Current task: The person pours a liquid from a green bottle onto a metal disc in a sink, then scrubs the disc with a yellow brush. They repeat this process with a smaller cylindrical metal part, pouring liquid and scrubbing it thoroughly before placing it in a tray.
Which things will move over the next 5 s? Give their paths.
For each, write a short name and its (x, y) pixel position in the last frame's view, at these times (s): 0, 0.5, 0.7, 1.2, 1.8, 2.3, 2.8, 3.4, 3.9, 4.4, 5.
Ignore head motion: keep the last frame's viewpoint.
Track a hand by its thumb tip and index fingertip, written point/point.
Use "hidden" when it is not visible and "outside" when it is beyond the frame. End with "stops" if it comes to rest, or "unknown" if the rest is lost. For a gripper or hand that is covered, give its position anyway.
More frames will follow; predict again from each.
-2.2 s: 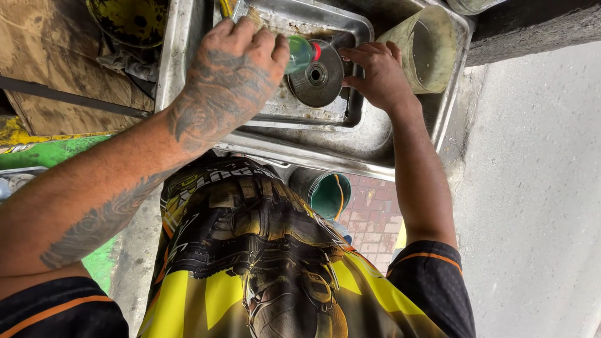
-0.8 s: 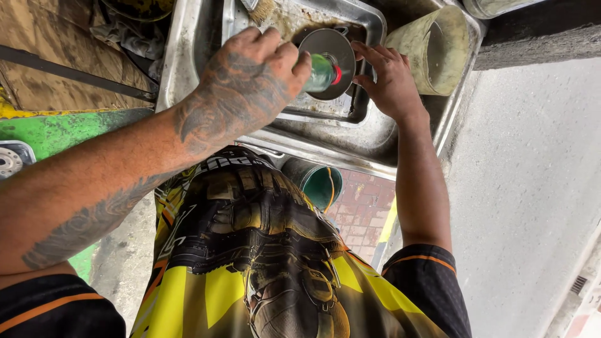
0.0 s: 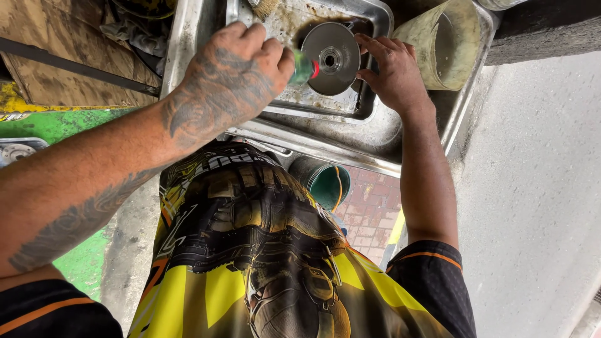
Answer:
green plastic bottle with red cap: (297, 68) (296, 63) (307, 63) (281, 49) (311, 42) (296, 67) (313, 41) (298, 31) (323, 45) (357, 48) (298, 8)
metal disc with central shaft: (331, 59) (330, 59) (331, 59) (330, 58) (330, 60) (330, 61) (351, 45) (349, 37) (357, 25) (360, 23) (363, 27)
left hand: (260, 64)/(278, 46) (260, 51)/(282, 45) (271, 57)/(289, 44) (240, 50)/(259, 34) (277, 45)/(295, 21) (262, 63)/(284, 49) (275, 46)/(300, 13) (269, 25)/(286, 14) (285, 30)/(309, 28) (325, 29)/(345, 33) outside
right hand: (359, 75)/(357, 37) (358, 75)/(356, 36) (357, 74)/(356, 35) (359, 74)/(357, 34) (363, 72)/(358, 40) (364, 76)/(355, 73) (368, 37)/(367, 34) (383, 29)/(381, 30) (387, 23)/(389, 25) (388, 24)/(389, 26) (400, 25)/(401, 27)

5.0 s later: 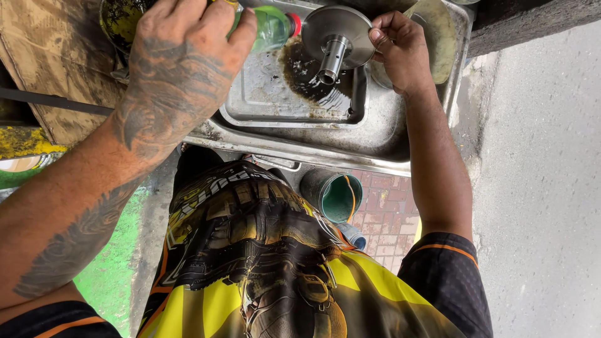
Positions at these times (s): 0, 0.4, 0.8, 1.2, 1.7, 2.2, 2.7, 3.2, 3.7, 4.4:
green plastic bottle with red cap: (265, 29) (274, 19) (289, 66) (298, 66) (308, 55) (299, 59) (321, 67) (281, 34) (342, 57) (318, 79)
metal disc with central shaft: (338, 38) (334, 34) (344, 32) (349, 35) (344, 43) (345, 43) (339, 38) (339, 37) (339, 33) (363, 64)
left hand: (233, 23)/(250, 13) (237, 15)/(254, 1) (254, 58)/(274, 57) (272, 60)/(285, 57) (284, 45)/(295, 44) (275, 50)/(281, 52) (293, 55)/(307, 56) (242, 31)/(263, 18) (309, 43)/(313, 53) (276, 70)/(294, 52)
right hand: (372, 31)/(373, 32) (370, 30)/(369, 30) (379, 24)/(378, 24) (382, 25)/(381, 25) (375, 31)/(373, 36) (377, 30)/(373, 35) (369, 28)/(366, 31) (374, 27)/(371, 30) (368, 27)/(366, 29) (378, 72)/(376, 70)

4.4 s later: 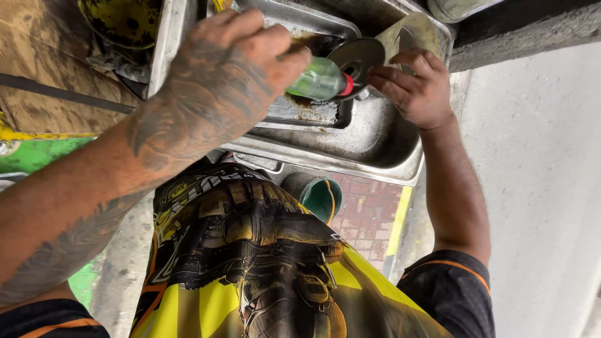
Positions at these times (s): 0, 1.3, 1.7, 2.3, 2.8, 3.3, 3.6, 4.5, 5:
green plastic bottle with red cap: (315, 79) (288, 89) (291, 90) (268, 50) (123, 192) outside outside hidden hidden
metal disc with central shaft: (355, 69) (344, 78) (343, 78) (351, 63) (365, 61) (118, 179) outside (19, 212) (16, 216)
left hand: (273, 66)/(293, 49) (243, 75)/(252, 81) (238, 79)/(254, 81) (252, 87)/(240, 22) (114, 244)/(100, 201) outside outside unknown
right hand: (370, 78)/(367, 76) (377, 77)/(372, 80) (377, 77)/(371, 80) (375, 51)/(375, 55) (411, 53)/(407, 50) (211, 125)/(207, 132) (25, 166)/(15, 166) (18, 187)/(25, 186) (179, 233)/(174, 229)

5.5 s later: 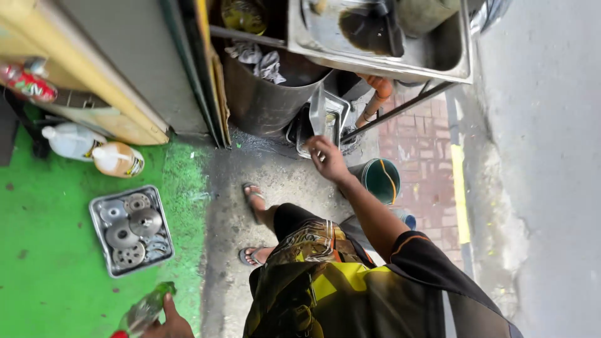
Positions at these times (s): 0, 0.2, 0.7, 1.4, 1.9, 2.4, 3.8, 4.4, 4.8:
green plastic bottle with red cap: (144, 313) (177, 252) (387, 42) (454, 19) (460, 16) stops
yellow-handled brush: (318, 5) (318, 5) (318, 5) outside (360, 29) outside outside (382, 4) outside
small cylindrical metal sleeve: (381, 8) (381, 8) (381, 8) (381, 8) (375, 20) (378, 20) (394, 11) (397, 7) (397, 20)
left hand: (164, 295)/(141, 303) (202, 252)/(184, 251) (378, 69)/(367, 29) outside (349, 32)/(358, 34) outside outside (379, 4)/outside outside
right hand: (311, 150)/(306, 151) (352, 117)/(349, 111) (419, 32)/(421, 14) (447, 7)/outside (373, 28)/(384, 11) (383, 28)/(378, 9) (394, 24)/(394, 0) (399, 19)/(396, 5) (397, 30)/(400, 9)

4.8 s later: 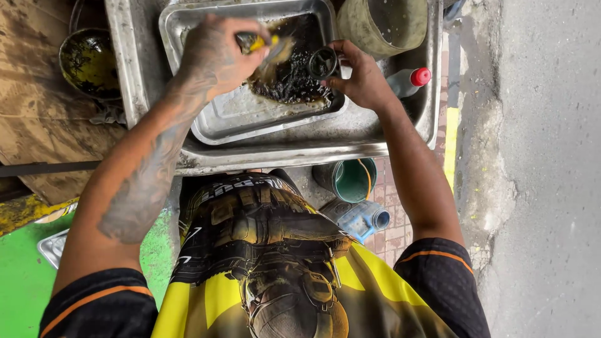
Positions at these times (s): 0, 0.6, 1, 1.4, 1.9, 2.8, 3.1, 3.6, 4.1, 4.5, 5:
yellow-handled brush: (268, 46) (275, 41) (285, 63) (271, 62) (292, 63) (273, 69) (263, 62) (301, 69) (289, 60) (286, 61) (292, 62)
small cylindrical metal sleeve: (323, 64) (309, 63) (319, 61) (325, 60) (315, 56) (326, 58) (326, 57) (321, 59) (317, 62) (318, 65) (322, 61)
left hand: (266, 47)/(267, 43) (277, 54)/(278, 46) (287, 71)/(288, 64) (277, 63)/(274, 61) (288, 77)/(291, 66) (278, 77)/(278, 72) (266, 67)/(269, 60) (303, 79)/(303, 73) (287, 77)/(290, 61) (283, 82)/(287, 63) (297, 73)/(297, 61)
right hand: (321, 83)/(326, 48) (308, 85)/(312, 49) (314, 75)/(319, 48) (322, 76)/(321, 39) (311, 72)/(312, 41) (319, 69)/(334, 46) (320, 77)/(327, 37) (305, 71)/(318, 50) (307, 81)/(317, 50) (308, 87)/(318, 55) (319, 75)/(326, 49)

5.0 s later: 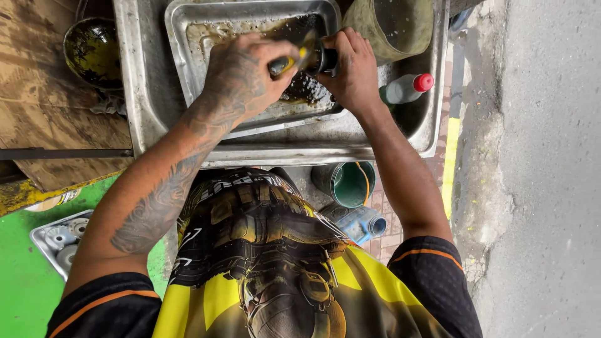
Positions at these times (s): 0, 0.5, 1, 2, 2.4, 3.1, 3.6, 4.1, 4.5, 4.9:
yellow-handled brush: (293, 59) (271, 37) (278, 43) (299, 50) (279, 34) (269, 58) (283, 43) (260, 29) (267, 30) (284, 32)
small cylindrical metal sleeve: (324, 59) (330, 55) (322, 56) (315, 64) (314, 64) (337, 36) (322, 39) (325, 44) (334, 33) (325, 45)
left hand: (298, 70)/(298, 58) (270, 46)/(273, 33) (281, 56)/(285, 41) (296, 65)/(297, 49) (281, 45)/(284, 28) (274, 67)/(274, 48) (286, 56)/(287, 44) (262, 37)/(262, 28) (272, 44)/(273, 34) (287, 45)/(288, 30)
right hand: (321, 73)/(328, 48) (331, 76)/(327, 35) (319, 74)/(325, 40) (314, 83)/(305, 52) (314, 83)/(312, 49) (340, 53)/(339, 16) (325, 47)/(310, 26) (340, 29)/(313, 26) (342, 48)/(333, 15) (338, 25)/(315, 50)

